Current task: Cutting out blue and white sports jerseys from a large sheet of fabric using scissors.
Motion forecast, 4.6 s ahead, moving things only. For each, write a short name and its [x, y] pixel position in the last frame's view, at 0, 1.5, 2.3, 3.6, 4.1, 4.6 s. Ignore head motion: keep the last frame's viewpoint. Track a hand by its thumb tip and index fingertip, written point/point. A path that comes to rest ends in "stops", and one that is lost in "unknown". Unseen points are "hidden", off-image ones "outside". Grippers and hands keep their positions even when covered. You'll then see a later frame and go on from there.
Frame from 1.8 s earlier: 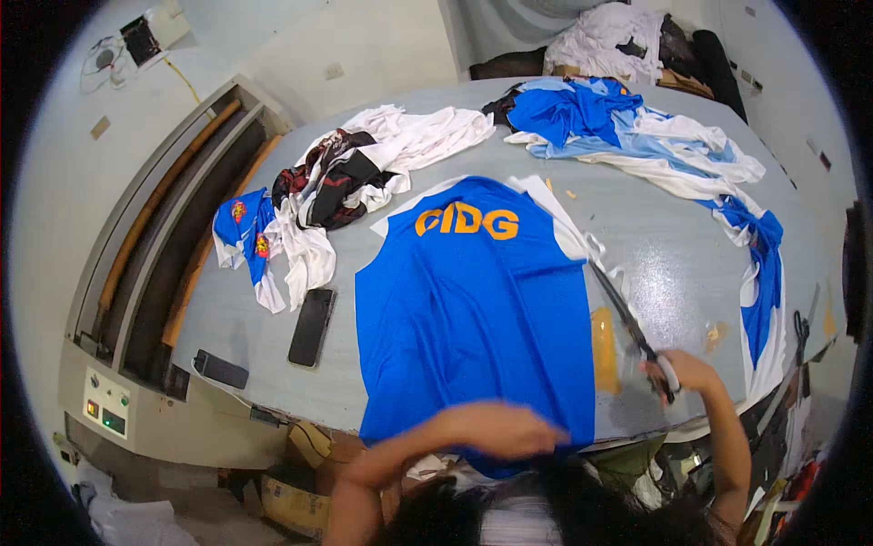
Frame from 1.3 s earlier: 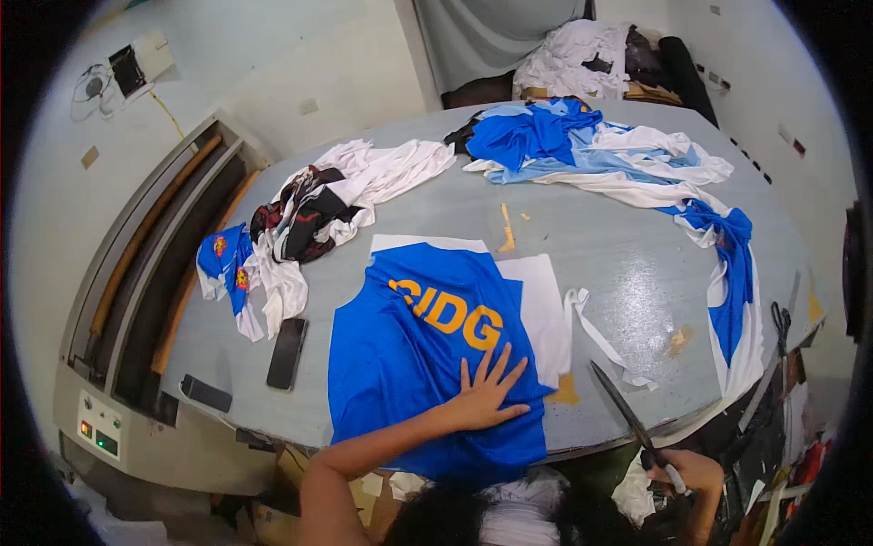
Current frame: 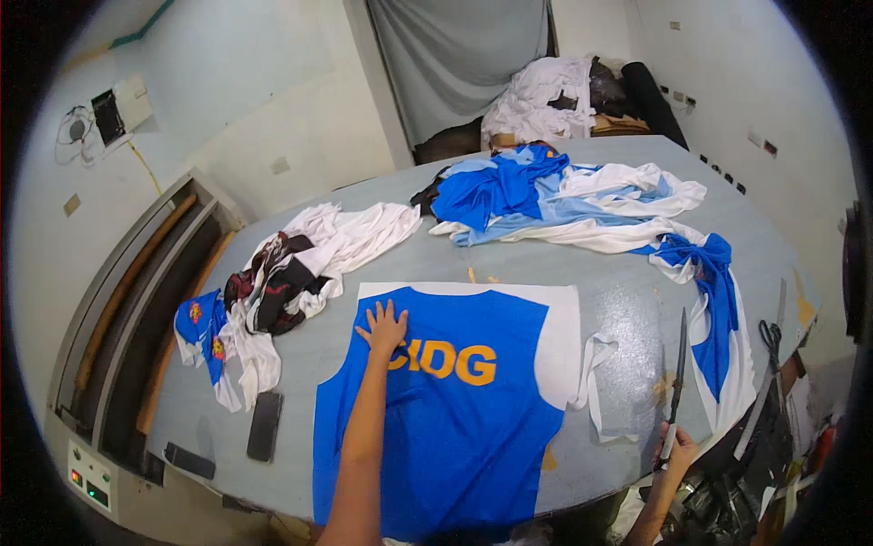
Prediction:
blue CIDG jersey panel: [439, 409] [424, 395] [424, 395] [425, 393] [431, 398] [431, 397]
large scissors with white-wrapped handle: [678, 389] [669, 381] [656, 385] [628, 444] [615, 450] [607, 428]
white fabric offcut with trailing strip: [573, 362] [575, 345] [570, 371] [552, 371] stops
left hand: [405, 311]/[388, 301] [588, 372]/[587, 364] [615, 402]/[628, 371] [525, 395]/[521, 371] [516, 414]/[503, 366] [523, 414]/[507, 359]
right hand: [667, 426]/[664, 428] [663, 413]/[661, 417] [647, 423]/[649, 422] [626, 487]/[636, 489] [629, 494]/[643, 486] [636, 466]/[653, 463]

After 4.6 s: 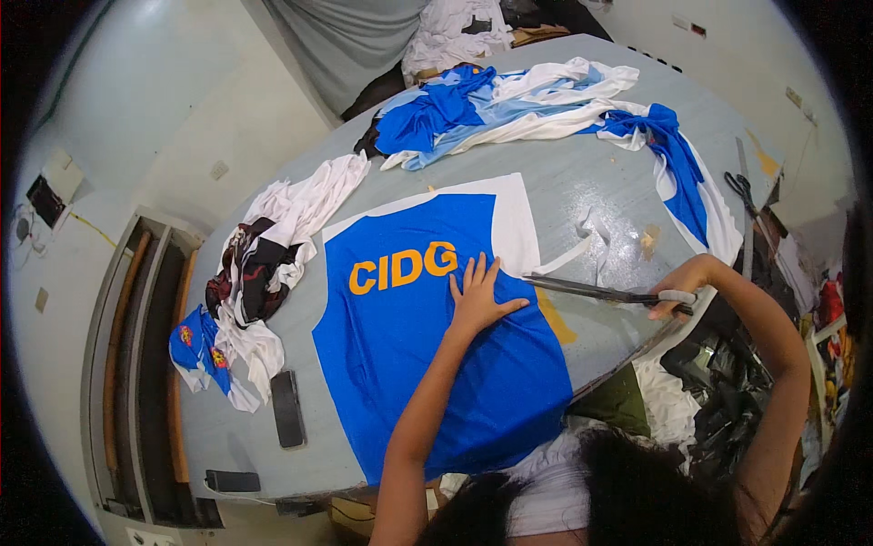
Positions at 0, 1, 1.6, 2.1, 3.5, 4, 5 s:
large scissors with white-wrapped handle: [611, 295] [615, 288] [601, 290] [600, 289] [593, 296] [580, 293] [577, 305]
right hand: [652, 321]/[667, 319] [654, 300]/[662, 311] [633, 316]/[649, 310] [631, 316]/[648, 309] [619, 324]/[640, 322] [602, 324]/[623, 321] [595, 337]/[623, 343]

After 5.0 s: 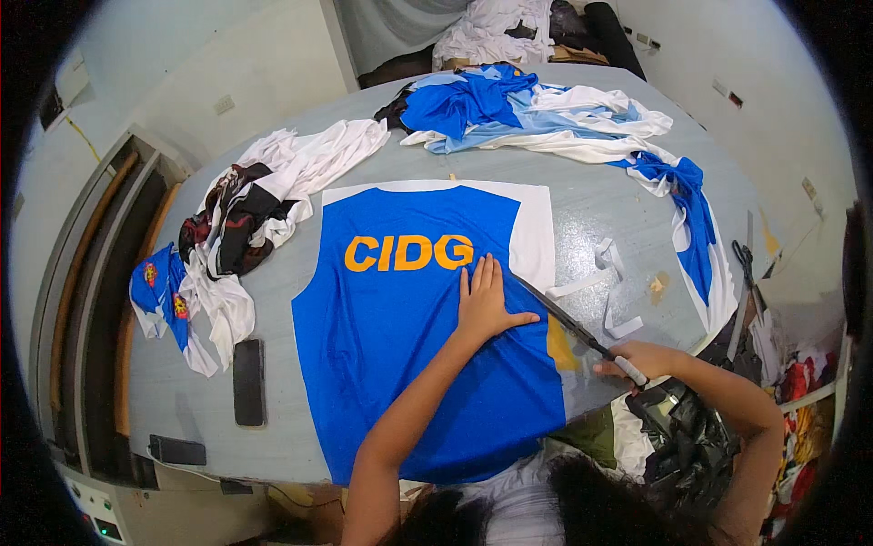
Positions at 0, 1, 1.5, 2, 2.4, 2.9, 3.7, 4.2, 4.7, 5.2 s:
large scissors with white-wrapped handle: [581, 333] [571, 339] [559, 329] [547, 319] [552, 320] [555, 326] [552, 326] [549, 326] [560, 329] [593, 340]
left hand: [534, 319]/[491, 259] [532, 311]/[492, 259] [506, 293]/[498, 247] [507, 295]/[488, 236] stops
right hand: [596, 368]/[616, 378] [582, 380]/[605, 390] [563, 363]/[590, 387] [549, 354]/[579, 377] [552, 358]/[579, 375] [552, 364]/[575, 377] [552, 367]/[571, 379] [548, 366]/[571, 387] [564, 370]/[579, 384] [607, 376]/[627, 390]

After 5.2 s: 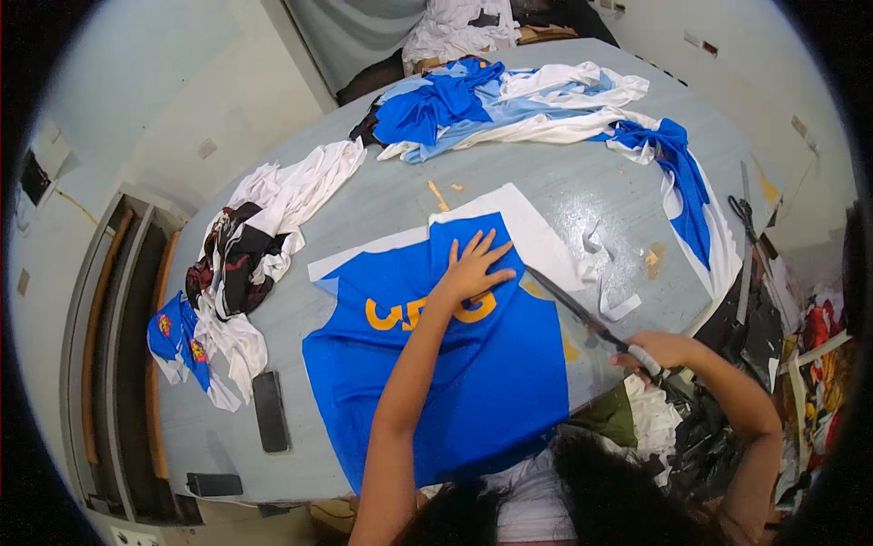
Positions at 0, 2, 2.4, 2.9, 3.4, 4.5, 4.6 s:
large scissors with white-wrapped handle: [596, 325] [563, 322] [553, 313] [548, 307] [545, 300] [530, 275] [527, 271]
right hand: [613, 360]/[636, 371] [561, 355]/[591, 381] [547, 347]/[569, 366] [538, 342]/[557, 358] [539, 343]/[558, 355] [518, 304]/[541, 318] [516, 297]/[539, 313]

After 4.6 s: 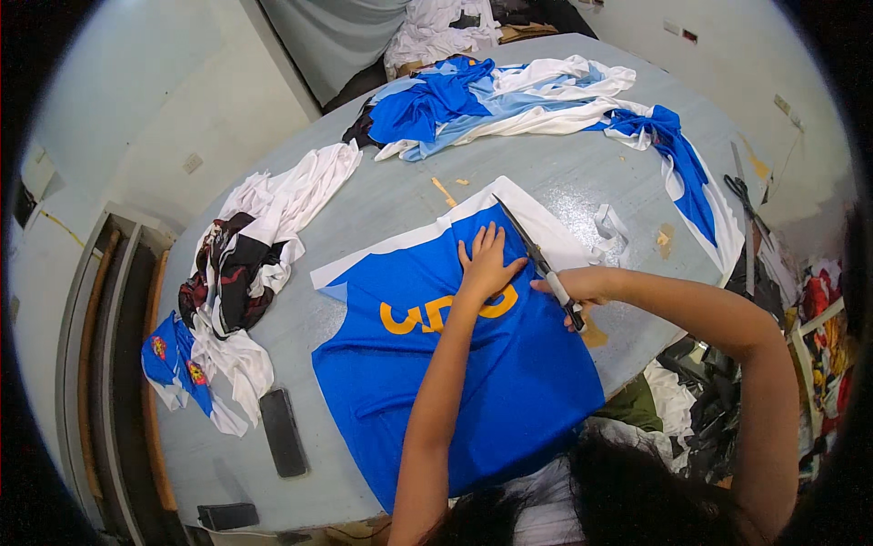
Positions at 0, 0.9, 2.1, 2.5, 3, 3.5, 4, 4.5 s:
blue CIDG jersey panel: [453, 348] [452, 345] [452, 351] [444, 359] [433, 337] [450, 304] [396, 307] [396, 311]
large scissors with white-wrapped handle: [540, 261] [525, 228] [652, 369] [652, 282] [673, 240] stops
white fabric offcut with trailing strip: [570, 246] [558, 225] [690, 301] hidden hidden hidden hidden hidden
left hand: [526, 263]/[499, 228] [526, 267]/[501, 231] [496, 249]/[492, 232] [442, 338]/[401, 323] [464, 230]/[427, 226] [460, 255]/[445, 225] [530, 304]/[504, 272] [391, 344]/[364, 320]
right hand: [532, 288]/[555, 303] [521, 250]/[532, 267] [629, 379]/[618, 389] [662, 325]/[661, 328] [681, 271]/[690, 263] stops

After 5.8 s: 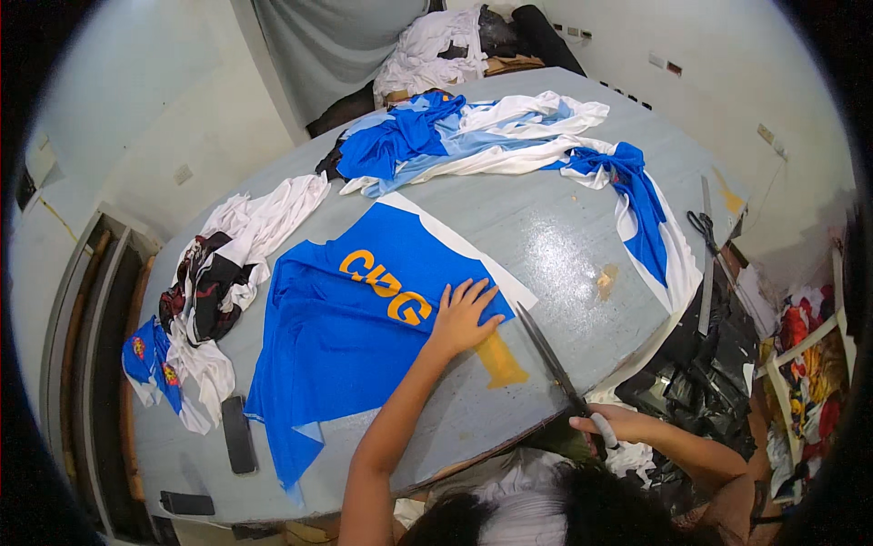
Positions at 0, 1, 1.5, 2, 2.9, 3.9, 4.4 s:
large scissors with white-wrapped handle: [565, 382] [549, 368] [548, 367] [539, 353] [531, 338] [514, 305] [530, 309]
right hand: [570, 421]/[582, 429] [549, 404]/[569, 414] [548, 403]/[572, 413] [537, 385]/[569, 414] [526, 365]/[551, 395] [515, 334]/[539, 356] [528, 334]/[550, 358]

